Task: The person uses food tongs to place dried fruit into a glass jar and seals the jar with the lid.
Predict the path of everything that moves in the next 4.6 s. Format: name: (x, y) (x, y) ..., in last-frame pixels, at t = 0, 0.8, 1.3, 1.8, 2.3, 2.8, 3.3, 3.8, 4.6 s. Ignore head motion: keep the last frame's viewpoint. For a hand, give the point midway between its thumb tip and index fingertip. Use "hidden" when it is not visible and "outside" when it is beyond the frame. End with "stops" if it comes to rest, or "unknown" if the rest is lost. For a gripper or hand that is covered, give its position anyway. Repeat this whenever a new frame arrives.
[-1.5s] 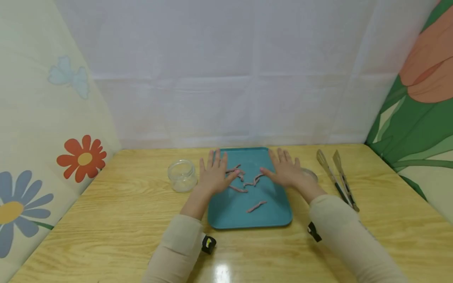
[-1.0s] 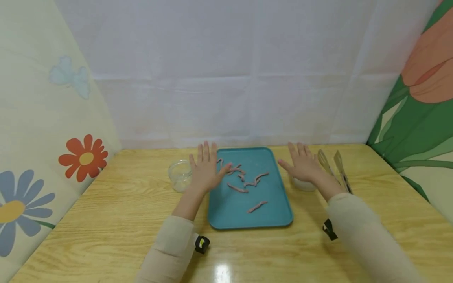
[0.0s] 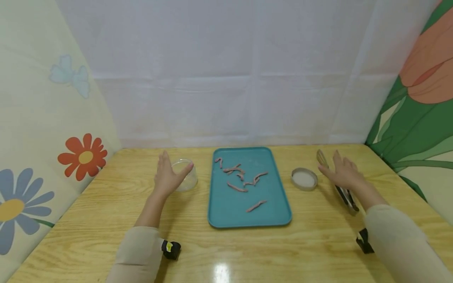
metal food tongs: (340, 186) (336, 177) (336, 177) (336, 172) (336, 167) (328, 157) (306, 158) (276, 167) (249, 185)
left hand: (170, 157) (169, 169) (173, 170) (174, 170) unknown
right hand: (320, 158) (330, 191) (331, 191) unknown

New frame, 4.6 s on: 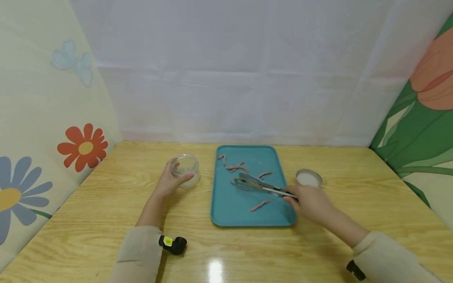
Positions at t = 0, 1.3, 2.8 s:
metal food tongs: (268, 188) (267, 188) (251, 145)
pink dried fruit strip: (239, 186) (240, 185) (217, 131)
right hand: (275, 197) (276, 199) (263, 160)

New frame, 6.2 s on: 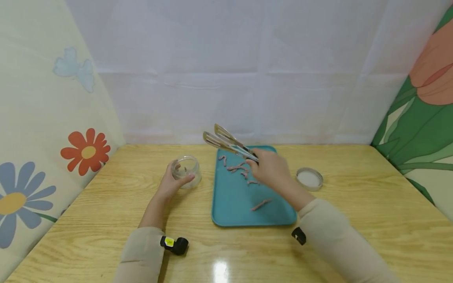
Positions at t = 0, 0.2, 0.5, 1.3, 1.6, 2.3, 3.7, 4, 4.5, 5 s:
metal food tongs: (237, 147) (245, 149) (255, 152) (268, 167) (267, 168) (268, 172) (243, 150) (231, 152) (219, 159) (220, 164)
long pink dried fruit strip: (239, 167) (239, 167) (239, 167) (239, 167) (239, 167) (238, 166) (209, 137) (194, 138) (183, 149) (184, 158)
right hand: (240, 158) (248, 163) (259, 165) (272, 178) (272, 178) (270, 181) (247, 163) (233, 163) (223, 171) (223, 175)

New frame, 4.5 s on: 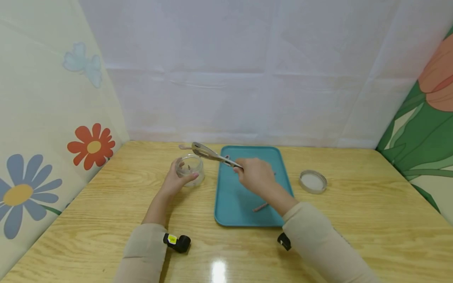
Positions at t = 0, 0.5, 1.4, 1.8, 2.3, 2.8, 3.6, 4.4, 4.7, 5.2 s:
metal food tongs: (223, 159) (223, 164) (218, 162) (226, 153) (239, 152) (244, 159) (247, 163) (249, 162) (244, 156) (229, 154)
hooked pink dried fruit strip: (227, 158) (227, 158) (227, 158) (227, 158) (227, 158) (227, 158) (227, 159) (226, 156) (218, 146) (197, 141)
right hand: (227, 171) (226, 174) (221, 171) (228, 165) (242, 165) (247, 172) (248, 174) (252, 173) (246, 166) (233, 166)

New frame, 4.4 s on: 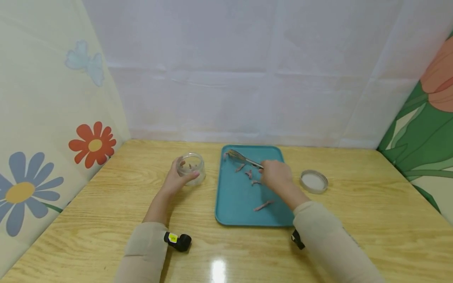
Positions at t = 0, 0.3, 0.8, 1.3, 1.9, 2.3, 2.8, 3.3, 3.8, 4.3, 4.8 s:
metal food tongs: (250, 161) (245, 156) (230, 153) (218, 159) (219, 165) (218, 164) (223, 159) (238, 149) (254, 149) (268, 156) (271, 166)
hooked pink dried fruit strip: (227, 155) (219, 145) (199, 140) (187, 149) (188, 159) hidden hidden hidden hidden hidden hidden
right hand: (253, 173) (247, 165) (234, 165) (223, 170) (222, 174) (222, 174) (227, 170) (242, 159) (257, 159) (271, 167) (276, 180)

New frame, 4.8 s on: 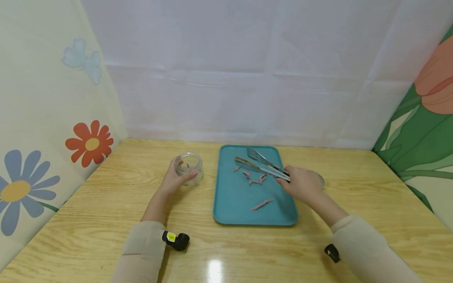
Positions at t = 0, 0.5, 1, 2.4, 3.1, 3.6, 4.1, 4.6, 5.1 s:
metal food tongs: (268, 166) (270, 176) (269, 178) (257, 150) (223, 154) (218, 163) (215, 165) (214, 162) (222, 156)
short pink dried fruit strip: (246, 175) (246, 175) (247, 173) (231, 138) (194, 142) (191, 153) hidden hidden hidden
right hand: (274, 180) (275, 187) (276, 190) (264, 165) (229, 167) (223, 175) (220, 177) (219, 174) (228, 170)

